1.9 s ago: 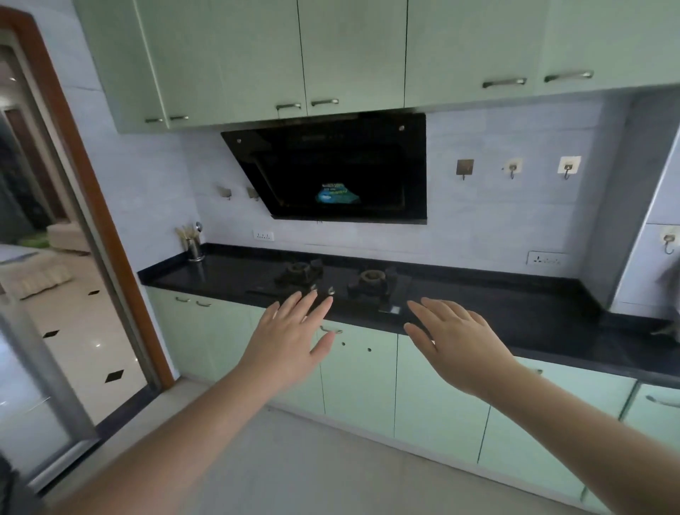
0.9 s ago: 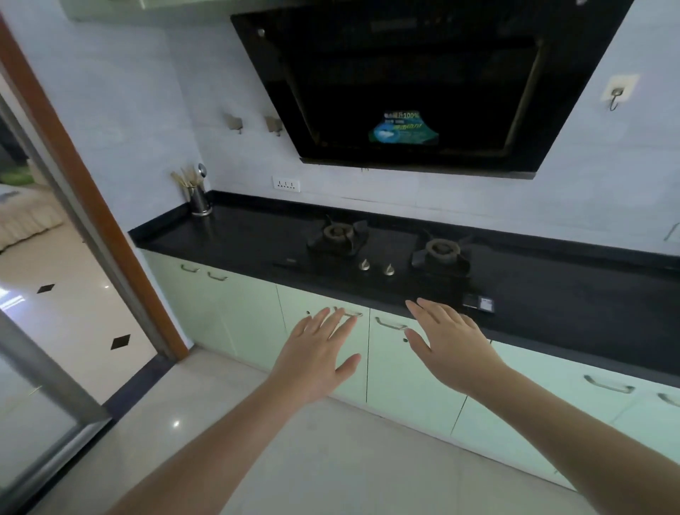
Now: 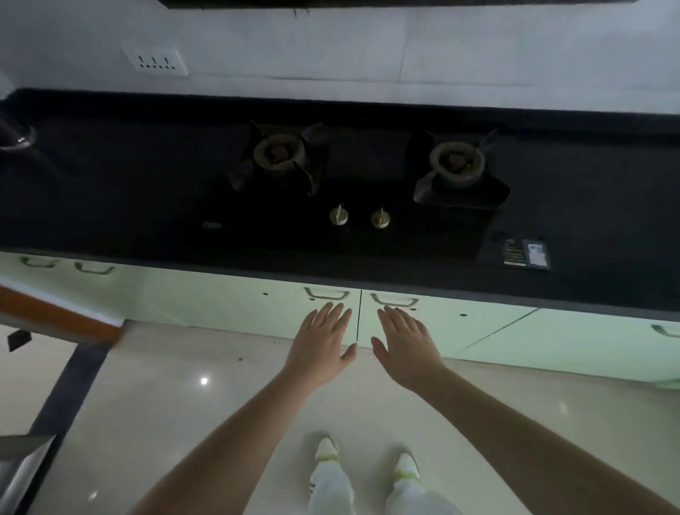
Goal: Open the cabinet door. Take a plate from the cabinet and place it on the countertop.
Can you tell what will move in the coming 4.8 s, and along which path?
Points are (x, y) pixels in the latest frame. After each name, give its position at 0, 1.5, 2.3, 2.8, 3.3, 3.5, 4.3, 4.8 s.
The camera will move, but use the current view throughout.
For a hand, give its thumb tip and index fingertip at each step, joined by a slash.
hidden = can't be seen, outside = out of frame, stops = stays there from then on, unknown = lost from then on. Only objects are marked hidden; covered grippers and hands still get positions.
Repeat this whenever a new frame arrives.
pale green cabinet door, left-hinged: (274, 310) (260, 340) (235, 346) (221, 354) (218, 348) stops
pale green cabinet door, right-hinged: (441, 324) (464, 370) (508, 391) (516, 398) (522, 401) stops
left hand: (355, 341)/(346, 306) (270, 411)/(256, 393) (190, 479)/(193, 450) (179, 497)/(179, 476) (217, 460)/(222, 426) (231, 439)/(235, 405) (364, 370)/(362, 333) (379, 324)/(374, 300)
right hand: (372, 335)/(381, 306) (417, 437)/(453, 415) outside/(529, 491) (474, 507)/(476, 466) (398, 479)/(410, 435) (378, 460)/(395, 420) (414, 379)/(433, 347) (404, 333)/(415, 316)

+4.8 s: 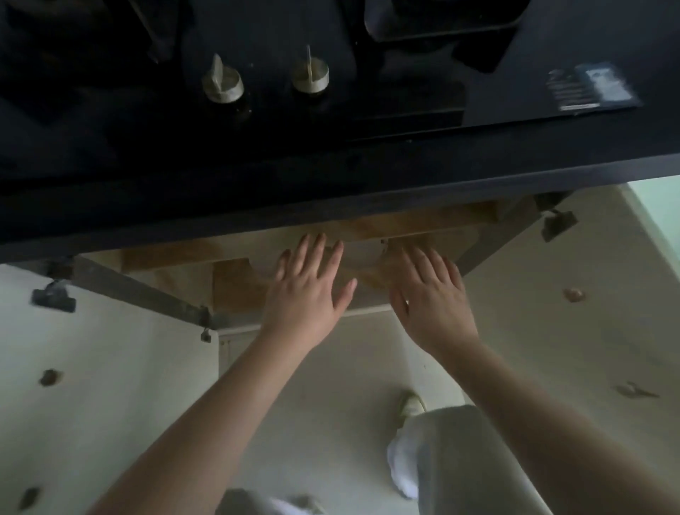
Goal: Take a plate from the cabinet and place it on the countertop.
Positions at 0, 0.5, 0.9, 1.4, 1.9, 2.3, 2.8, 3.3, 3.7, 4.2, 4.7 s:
white plate with cartoon rim: (381, 199) (381, 199) (381, 199) (378, 174) (378, 194) (376, 247) (356, 411) hidden hidden hidden hidden
left hand: (351, 276)/(333, 241) (351, 240)/(348, 211) (357, 211)/(355, 182) (344, 164)/(325, 159) (343, 193)/(344, 188) (330, 264)/(328, 251) (284, 437)/(280, 409) outside unknown
right hand: (395, 281)/(403, 249) (385, 229)/(397, 205) (394, 224)/(401, 200) (415, 175)/(421, 171) (415, 196)/(418, 196) (423, 263)/(427, 249) (446, 431)/(448, 393) outside unknown

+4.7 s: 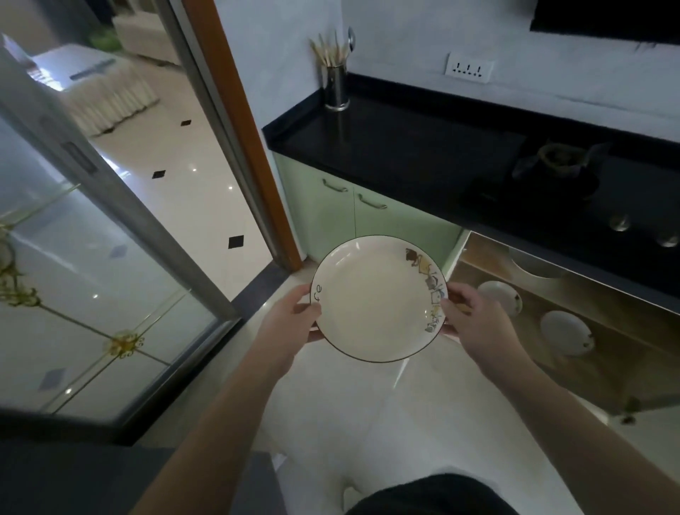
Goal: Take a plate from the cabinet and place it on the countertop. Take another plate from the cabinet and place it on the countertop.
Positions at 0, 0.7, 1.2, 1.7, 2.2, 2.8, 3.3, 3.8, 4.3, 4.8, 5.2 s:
white plate with cartoon rim: (379, 298) (331, 188) (309, 150) (327, 123) (348, 117) (352, 127) (349, 129) (346, 128) (345, 121) (339, 113) (339, 113)
left hand: (317, 307)/(325, 286) (283, 190)/(291, 175) (270, 145)/(273, 136) (296, 117)/(299, 111) (322, 112)/(324, 110) (328, 120)/(331, 115) (325, 121)/(329, 116) (322, 119)/(324, 117) (323, 111)/(320, 108) (326, 117)/(332, 110) (320, 128)/(331, 118)
right hand: (442, 300)/(435, 287) (377, 192)/(374, 183) (345, 152)/(345, 146) (357, 124)/(354, 119) (371, 115)/(375, 113) (370, 127)/(375, 128) (367, 130)/(370, 129) (363, 127)/(367, 126) (370, 126)/(373, 129) (351, 128)/(358, 132) (336, 141)/(354, 143)

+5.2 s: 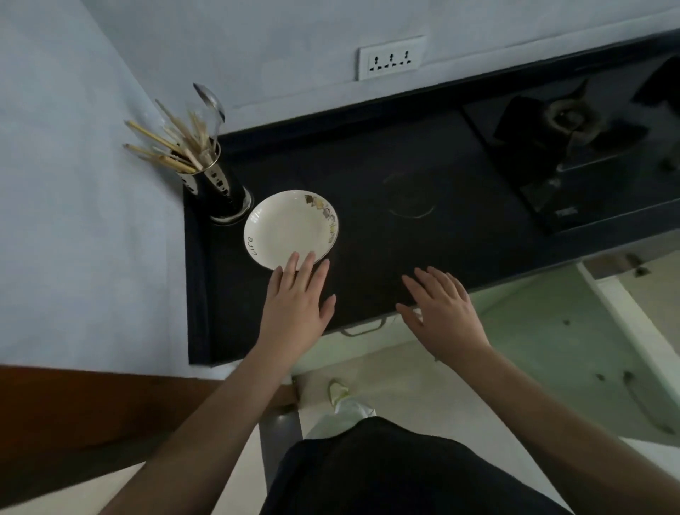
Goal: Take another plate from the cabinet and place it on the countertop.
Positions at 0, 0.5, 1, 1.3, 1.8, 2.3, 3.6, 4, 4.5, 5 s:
left hand: (331, 296)/(323, 262) (499, 361)/(507, 312) outside outside outside outside outside outside outside (645, 268)/(611, 260)
right hand: (400, 305)/(408, 277) (551, 406)/(568, 369) outside outside outside outside outside outside outside (659, 271)/(643, 251)

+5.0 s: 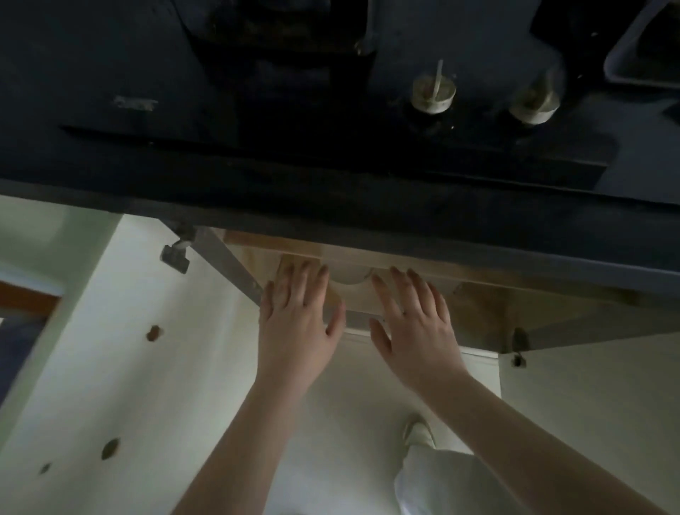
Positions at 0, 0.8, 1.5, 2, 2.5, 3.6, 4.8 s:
white plate with cartoon rim and 'Life' lettering: (346, 219) (346, 219) (351, 187) (356, 240) (345, 353) hidden hidden
left hand: (341, 301)/(319, 270) (332, 229)/(320, 201) (309, 188)/(307, 190) (309, 236)/(311, 236) (265, 366)/(266, 344) unknown
right hand: (372, 318)/(379, 278) (371, 234)/(382, 205) (396, 189)/(390, 183) (409, 245)/(406, 243) (423, 336)/(416, 296) unknown

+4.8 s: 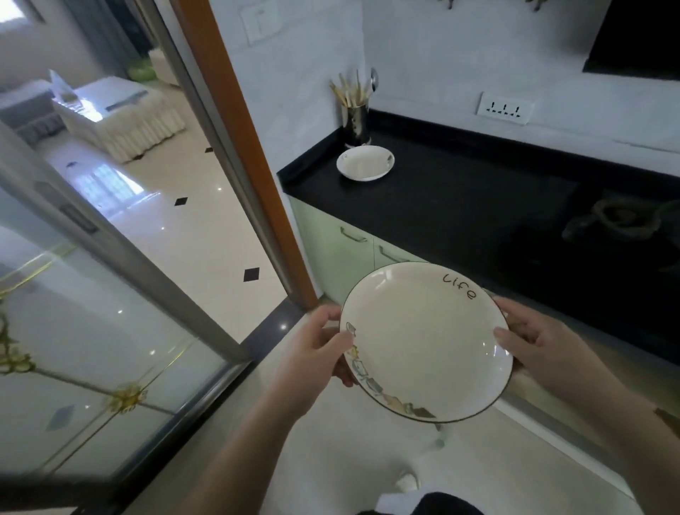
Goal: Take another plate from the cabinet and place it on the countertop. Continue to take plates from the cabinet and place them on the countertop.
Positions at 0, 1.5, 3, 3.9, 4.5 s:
white plate with cartoon rim and 'Life' lettering: (426, 342) (421, 189) (440, 191) (435, 178) (435, 178)
left hand: (350, 333)/(357, 327) (392, 176)/(400, 169) (414, 182)/(416, 180) (414, 160)/(419, 149) (400, 174)/(428, 174)
right hand: (491, 326)/(472, 301) (455, 198)/(464, 195) (466, 198)/(474, 194) (464, 196)/(468, 200) (425, 213)/(457, 224)

